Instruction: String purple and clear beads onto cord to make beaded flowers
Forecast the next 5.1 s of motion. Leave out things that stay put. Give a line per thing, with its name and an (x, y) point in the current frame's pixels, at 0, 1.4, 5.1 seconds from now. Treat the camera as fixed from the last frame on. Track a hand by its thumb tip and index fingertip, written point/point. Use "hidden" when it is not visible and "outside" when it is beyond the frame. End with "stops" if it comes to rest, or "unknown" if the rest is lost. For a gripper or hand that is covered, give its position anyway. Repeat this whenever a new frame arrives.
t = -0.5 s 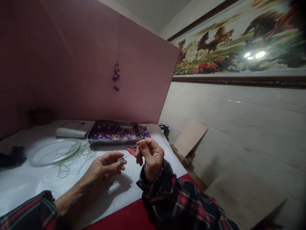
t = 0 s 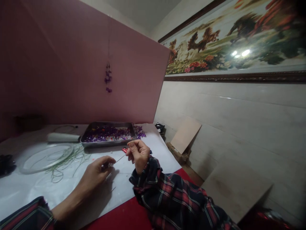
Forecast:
cord with purple and clear beads: (111, 165) (113, 168) (116, 174)
left hand: (113, 167)/(115, 164) (109, 166)/(111, 171) (113, 176)/(111, 179)
right hand: (131, 142)/(129, 146) (124, 147)/(122, 149) (186, 173)/(189, 171)

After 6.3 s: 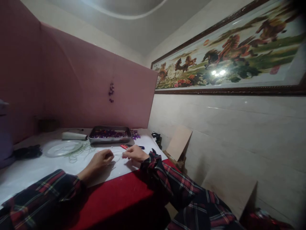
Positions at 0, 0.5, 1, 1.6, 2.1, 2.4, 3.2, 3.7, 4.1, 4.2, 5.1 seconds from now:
cord with purple and clear beads: (116, 159) (116, 155) (117, 152) (117, 154) (117, 157) (117, 157) (111, 159) stops
small clear bead: hidden hidden hidden hidden hidden hidden hidden hidden (102, 145) (102, 145) (93, 144)
left hand: (113, 156)/(112, 160) (117, 152)/(114, 157) (117, 155)/(115, 160) (114, 159)/(113, 163) (113, 160)/(113, 164) (114, 159)/(113, 164) (113, 151)/(112, 154) (110, 146)/(111, 150) (113, 152)/(112, 156) (112, 151)/(111, 157) (92, 145)/(91, 145)
right hand: (124, 154)/(124, 158) (112, 145)/(116, 149) (122, 139)/(120, 145) (124, 137)/(124, 142) (126, 137)/(126, 142) (120, 141)/(122, 145) (114, 153)/(113, 158) (115, 153)/(115, 156) (115, 153)/(115, 156) (114, 153)/(114, 156) (118, 147)/(118, 150)

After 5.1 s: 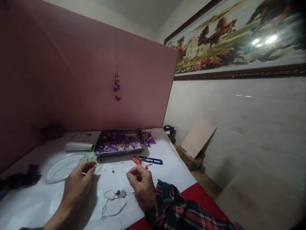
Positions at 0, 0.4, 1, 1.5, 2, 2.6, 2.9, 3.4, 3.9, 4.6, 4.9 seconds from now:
small clear bead: (96, 165) (106, 169) (114, 164) (116, 168) (118, 170) (119, 172) (119, 174) (116, 171) (118, 171) stops
left hand: (95, 166)/(96, 164) (112, 167)/(114, 168) (115, 166)/(112, 165) (117, 172)/(117, 167) (119, 174)/(118, 169) (121, 173)/(119, 171) (120, 173)/(118, 170) (118, 173)/(118, 169) (120, 173)/(118, 171) stops
right hand: (128, 174)/(129, 178) (127, 162)/(128, 165) (124, 169)/(124, 174) (124, 173)/(125, 179) stops

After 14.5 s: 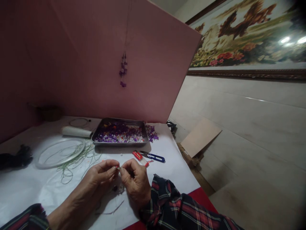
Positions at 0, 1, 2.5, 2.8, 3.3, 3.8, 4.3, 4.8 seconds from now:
left hand: (120, 169)/(118, 165) (120, 169)/(118, 167) (120, 169)/(117, 161) (119, 168)/(117, 161) (120, 170)/(117, 161) (122, 169)/(118, 166) (116, 164)/(114, 167) (123, 164)/(125, 164)
right hand: (121, 169)/(122, 174) (120, 171)/(121, 175) (122, 169)/(120, 173) (120, 171)/(119, 169) (121, 170)/(119, 172) (120, 170)/(119, 172) (121, 172)/(119, 166) (124, 161)/(124, 164)

